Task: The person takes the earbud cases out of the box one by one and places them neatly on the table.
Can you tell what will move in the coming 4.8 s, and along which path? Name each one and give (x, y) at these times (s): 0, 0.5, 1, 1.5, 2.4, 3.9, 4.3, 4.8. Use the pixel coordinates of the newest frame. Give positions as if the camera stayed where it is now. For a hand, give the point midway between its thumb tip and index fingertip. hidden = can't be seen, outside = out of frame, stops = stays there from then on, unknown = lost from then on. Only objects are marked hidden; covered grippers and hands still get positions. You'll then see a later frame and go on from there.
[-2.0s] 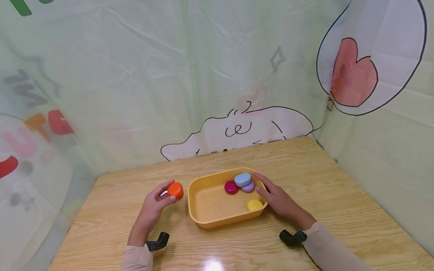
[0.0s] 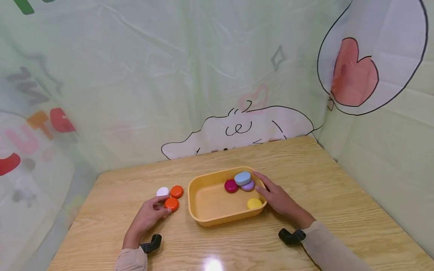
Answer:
left hand: (181, 203) (182, 203) (180, 197) (191, 190) (229, 178) (263, 203) stops

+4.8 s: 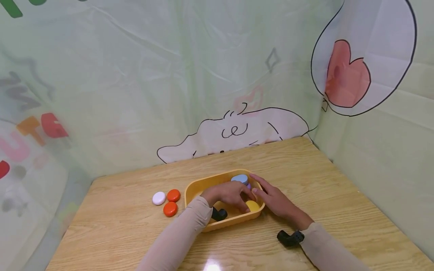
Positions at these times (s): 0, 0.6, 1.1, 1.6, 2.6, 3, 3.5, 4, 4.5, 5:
round yellow earbud case: (252, 206) (245, 198) (235, 191) (224, 187) (193, 185) (183, 190) (167, 195) (154, 203) (150, 207) (151, 208)
left hand: (262, 206) (256, 197) (246, 190) (234, 187) (205, 186) (193, 189) (179, 194) (166, 201) (160, 203) (161, 205)

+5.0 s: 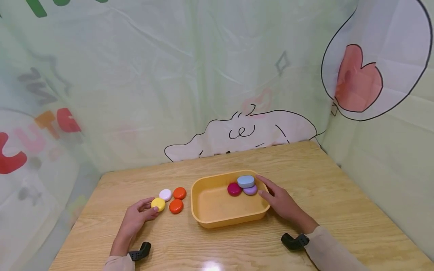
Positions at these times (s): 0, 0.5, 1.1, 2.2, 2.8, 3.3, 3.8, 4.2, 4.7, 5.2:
left hand: (167, 202) (170, 204) (166, 200) (205, 179) (223, 172) (235, 175) (243, 184) (244, 187) (244, 193) (246, 197)

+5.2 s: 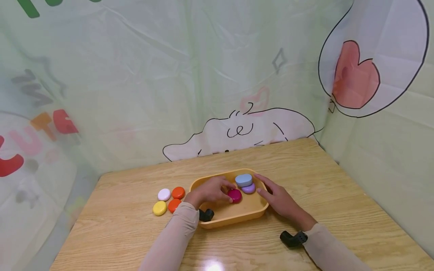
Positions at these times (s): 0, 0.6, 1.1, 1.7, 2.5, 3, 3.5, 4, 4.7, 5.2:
round magenta earbud case: (235, 196) (234, 196) (232, 189) (229, 184) (213, 181) (208, 180) (199, 183) (186, 186) (171, 201) (172, 214)
left hand: (244, 196) (244, 197) (242, 190) (240, 183) (224, 180) (219, 179) (210, 181) (196, 184) (183, 199) (183, 211)

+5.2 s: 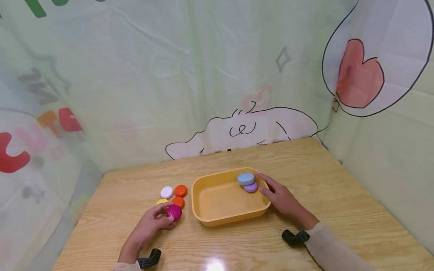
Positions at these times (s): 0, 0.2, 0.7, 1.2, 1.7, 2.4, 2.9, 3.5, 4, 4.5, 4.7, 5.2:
left hand: (185, 209) (186, 212) (186, 215) (185, 215) (186, 200) (215, 178) (231, 177) (243, 179) (251, 182) (254, 181) (257, 181) (259, 181)

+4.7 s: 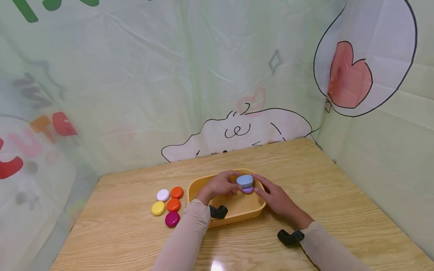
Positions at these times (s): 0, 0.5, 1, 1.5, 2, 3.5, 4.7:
oval light blue earbud case: (245, 181) (245, 181) (244, 182) (237, 181) (232, 179) (190, 178) (165, 179)
left hand: (252, 182) (254, 182) (253, 183) (246, 181) (241, 179) (198, 175) (172, 178)

